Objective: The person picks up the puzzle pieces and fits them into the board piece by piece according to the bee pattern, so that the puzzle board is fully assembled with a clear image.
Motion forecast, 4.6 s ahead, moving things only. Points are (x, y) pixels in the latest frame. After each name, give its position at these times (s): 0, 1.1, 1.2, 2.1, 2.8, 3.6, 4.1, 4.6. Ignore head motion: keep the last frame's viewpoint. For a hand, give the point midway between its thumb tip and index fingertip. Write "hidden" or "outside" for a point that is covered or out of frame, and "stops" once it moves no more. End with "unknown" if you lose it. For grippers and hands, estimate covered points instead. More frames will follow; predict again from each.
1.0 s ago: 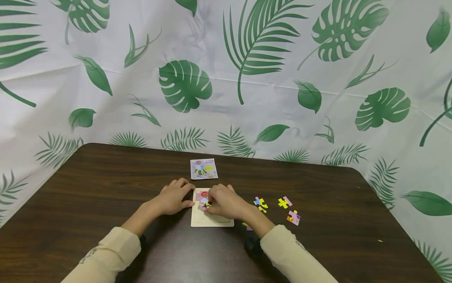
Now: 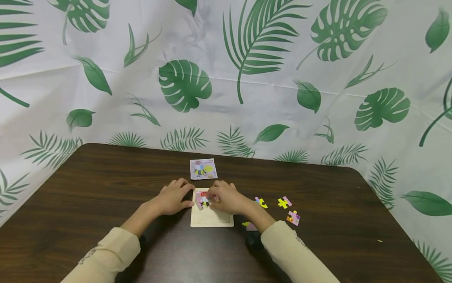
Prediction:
right hand: (210, 204) (207, 207) (207, 207) (207, 208) (207, 208) (228, 196) (256, 197) (266, 203)

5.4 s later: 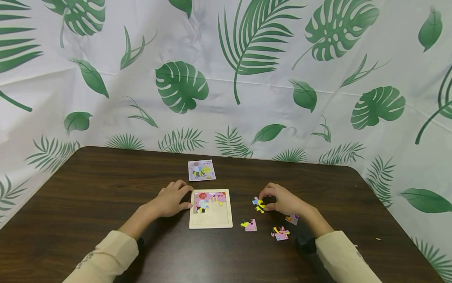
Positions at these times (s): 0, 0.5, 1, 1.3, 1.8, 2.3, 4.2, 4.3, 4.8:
blue, yellow and black center puzzle piece: (259, 205) (259, 204) (257, 203) (256, 202) (239, 198) (218, 206) (209, 207) stops
right hand: (264, 204) (264, 204) (262, 205) (261, 204) (244, 200) (223, 206) (214, 208) stops

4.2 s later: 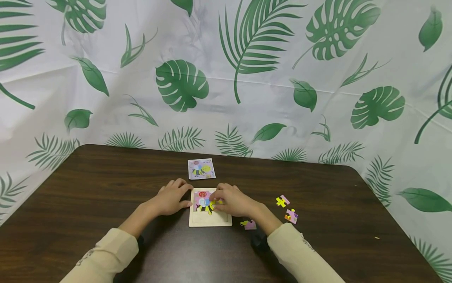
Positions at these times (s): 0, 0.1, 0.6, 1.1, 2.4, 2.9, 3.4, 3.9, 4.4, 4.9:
right hand: (214, 206) (213, 206) (214, 206) (216, 204) (278, 195) (285, 198) stops

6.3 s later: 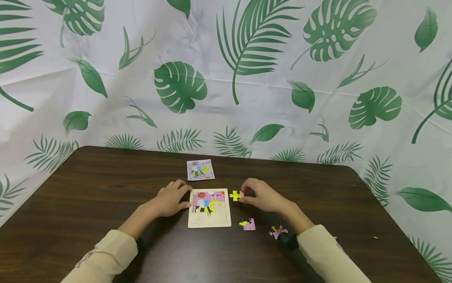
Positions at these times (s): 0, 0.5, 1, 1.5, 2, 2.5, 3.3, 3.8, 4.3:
yellow and pink puzzle piece with bee face: (237, 196) (222, 205) (219, 205) stops
right hand: (243, 198) (228, 205) (225, 207) (225, 208) stops

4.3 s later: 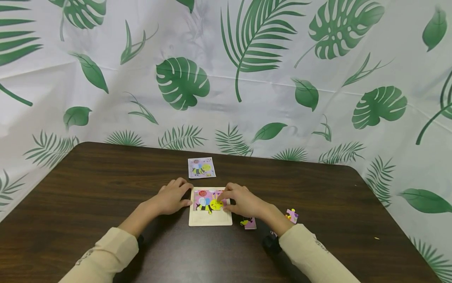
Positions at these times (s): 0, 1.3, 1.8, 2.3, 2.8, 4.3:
right hand: (222, 207) (225, 205) (240, 208) (252, 221) (252, 224) (257, 223)

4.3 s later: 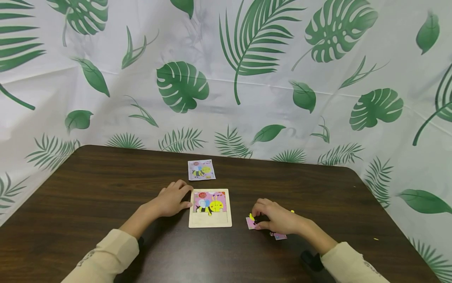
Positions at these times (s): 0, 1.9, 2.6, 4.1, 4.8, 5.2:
pink corner puzzle piece with yellow patch: (253, 223) (237, 213) (214, 214) (199, 217) stops
right hand: (256, 224) (241, 215) (219, 215) (202, 218) stops

